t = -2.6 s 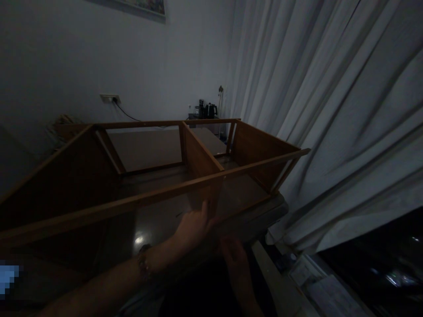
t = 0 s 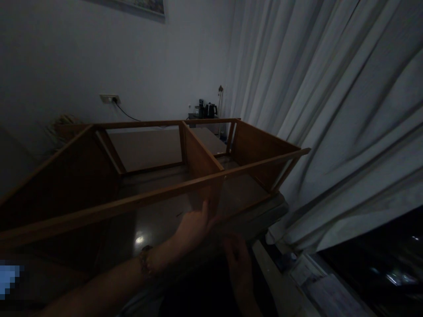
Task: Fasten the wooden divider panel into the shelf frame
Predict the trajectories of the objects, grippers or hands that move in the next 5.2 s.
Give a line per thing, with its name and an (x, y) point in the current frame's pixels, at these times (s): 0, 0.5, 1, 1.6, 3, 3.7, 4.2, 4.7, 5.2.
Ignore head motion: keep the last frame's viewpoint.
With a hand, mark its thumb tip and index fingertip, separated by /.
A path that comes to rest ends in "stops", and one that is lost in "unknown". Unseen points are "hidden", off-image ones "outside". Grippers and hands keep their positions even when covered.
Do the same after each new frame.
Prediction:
right hand: (227, 241)/(226, 237) (232, 239)/(223, 235) (224, 247)/(224, 237) (225, 241)/(222, 239) (231, 242)/(224, 238) (225, 244)/(224, 237) (228, 244)/(223, 248) (230, 247)/(225, 238) (230, 248)/(225, 238)

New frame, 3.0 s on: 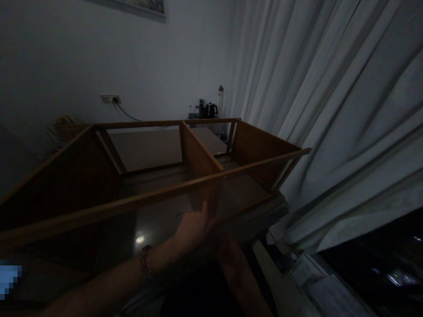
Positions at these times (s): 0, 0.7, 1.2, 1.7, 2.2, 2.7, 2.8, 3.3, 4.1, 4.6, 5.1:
right hand: (231, 243)/(224, 238) (225, 245)/(224, 237) (229, 244)/(223, 248) (230, 247)/(225, 238) (230, 248)/(226, 238) (228, 242)/(221, 244) (226, 244)/(221, 245) (226, 254)/(219, 243) (211, 255)/(210, 249) (227, 241)/(223, 234) (223, 248)/(222, 238)

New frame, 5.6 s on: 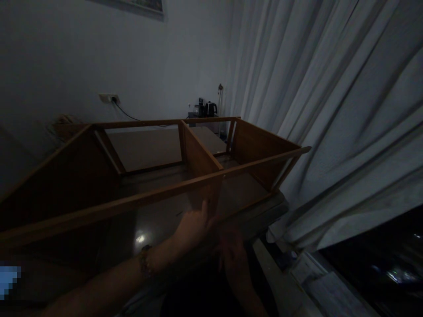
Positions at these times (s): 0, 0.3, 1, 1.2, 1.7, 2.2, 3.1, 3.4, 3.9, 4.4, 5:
right hand: (224, 239)/(224, 233) (223, 241)/(221, 239) (216, 252)/(213, 249) (223, 244)/(220, 239) (223, 245)/(223, 236) (225, 247)/(220, 237) (222, 252)/(218, 243) (219, 249)/(215, 242) (228, 237)/(229, 227) (224, 245)/(223, 234) (223, 241)/(221, 227)

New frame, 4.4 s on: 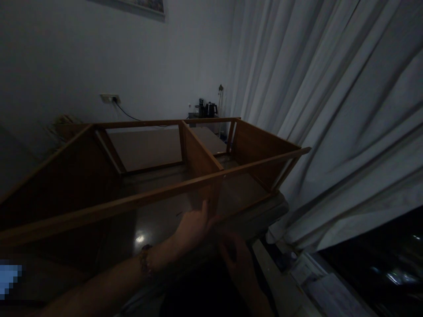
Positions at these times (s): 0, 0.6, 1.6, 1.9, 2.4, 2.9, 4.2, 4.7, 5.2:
right hand: (224, 245)/(222, 234) (223, 241)/(221, 227) (216, 250)/(213, 247) (225, 242)/(221, 231) (224, 241)/(221, 232) (221, 245)/(216, 237) (219, 250)/(214, 242) (228, 239)/(223, 231) (224, 243)/(224, 234)

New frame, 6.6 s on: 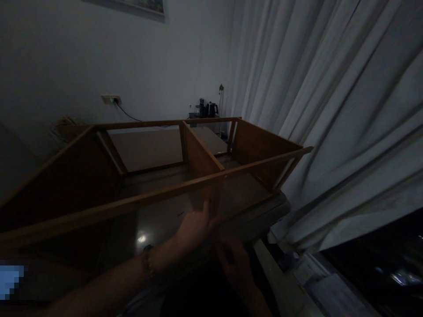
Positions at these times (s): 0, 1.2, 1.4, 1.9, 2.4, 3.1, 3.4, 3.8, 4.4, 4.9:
right hand: (220, 249)/(217, 241) (225, 243)/(224, 237) (223, 246)/(223, 244) (223, 238)/(216, 253) (222, 244)/(221, 241) (223, 246)/(219, 243) (232, 238)/(230, 230) (232, 239)/(230, 231) (225, 240)/(226, 233) (223, 241)/(219, 249)

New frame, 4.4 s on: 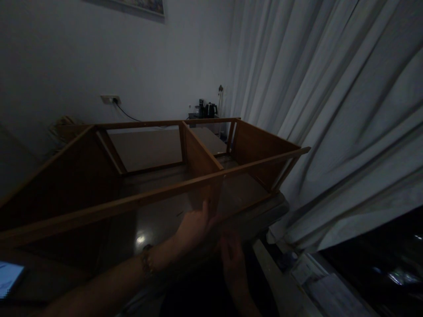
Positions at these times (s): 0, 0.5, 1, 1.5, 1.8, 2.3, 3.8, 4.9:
right hand: (224, 240)/(225, 233) (222, 241)/(218, 249) (224, 241)/(222, 239) (224, 242)/(223, 239) (223, 241)/(222, 242) (227, 237)/(220, 240) (222, 240)/(219, 243) (222, 245)/(221, 237)

